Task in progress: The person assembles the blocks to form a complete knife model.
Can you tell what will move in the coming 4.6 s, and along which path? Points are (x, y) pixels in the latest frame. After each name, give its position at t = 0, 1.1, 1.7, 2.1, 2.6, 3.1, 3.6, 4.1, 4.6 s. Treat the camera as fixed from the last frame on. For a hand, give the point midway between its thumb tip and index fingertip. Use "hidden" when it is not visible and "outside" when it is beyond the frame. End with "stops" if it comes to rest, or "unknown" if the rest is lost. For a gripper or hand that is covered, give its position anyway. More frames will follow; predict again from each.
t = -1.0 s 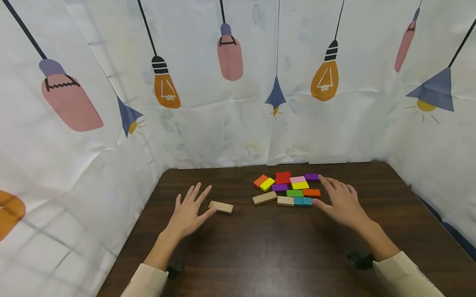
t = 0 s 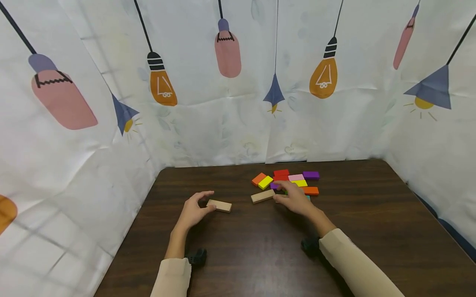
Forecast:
long plain wooden block: (263, 196) (262, 198) (258, 201) (256, 208) (253, 207) (251, 207) stops
left hand: (206, 201) (207, 207) (208, 209) (209, 210) (211, 210) stops
right hand: (267, 190) (262, 198) (258, 204) (256, 211) (253, 211) (251, 209) stops

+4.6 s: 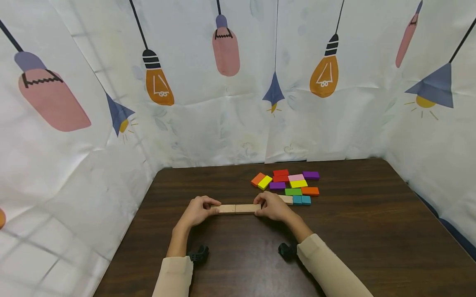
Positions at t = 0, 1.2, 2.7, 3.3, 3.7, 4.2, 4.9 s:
short plain wooden block: (285, 200) (283, 200) (279, 206) (277, 207) (273, 207) stops
right hand: (248, 212) (280, 197) (277, 208) (276, 210) (273, 210) (269, 211) (269, 211)

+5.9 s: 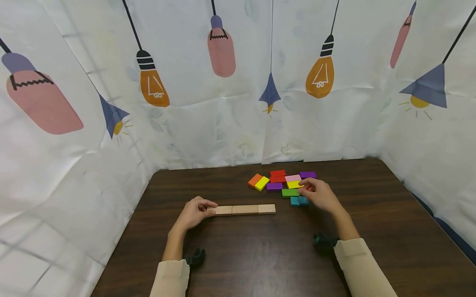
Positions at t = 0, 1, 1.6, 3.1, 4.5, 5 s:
orange block: (307, 192) (307, 191) (308, 192) (291, 210) (286, 208) (285, 208)
right hand: (293, 190) (306, 193) (307, 195) (290, 213) (286, 212) (284, 212)

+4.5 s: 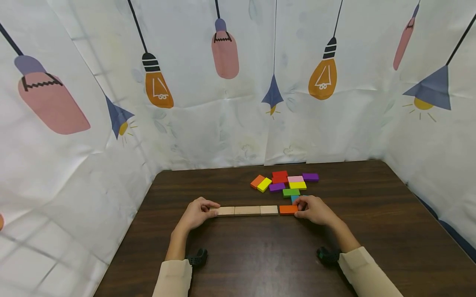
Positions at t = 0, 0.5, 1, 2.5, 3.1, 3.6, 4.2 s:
right hand: (288, 213) (286, 213) (286, 213) (313, 181) (311, 177) (309, 179) (311, 181)

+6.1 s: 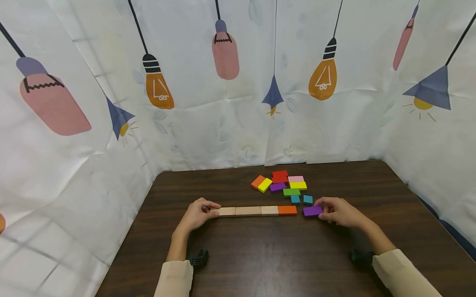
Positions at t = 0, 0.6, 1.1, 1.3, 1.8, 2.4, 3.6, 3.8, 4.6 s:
right hand: (311, 214) (307, 213) (305, 213) (304, 213) (304, 213) (304, 212) (302, 186) (300, 185) (298, 186)

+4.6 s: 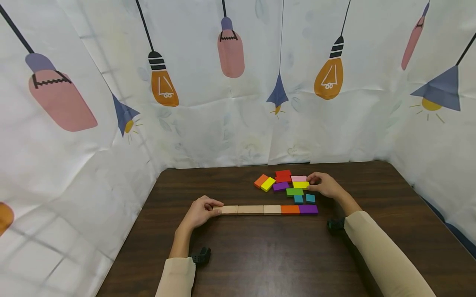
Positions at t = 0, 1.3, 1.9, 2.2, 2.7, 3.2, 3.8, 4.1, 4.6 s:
yellow block: (301, 185) (305, 183) (308, 189) (299, 199) (285, 215) (274, 221) (267, 222) (263, 221) (262, 221)
right hand: (301, 186) (304, 186) (308, 192) (300, 203) (285, 219) (274, 226) (267, 225) (263, 224) (261, 224)

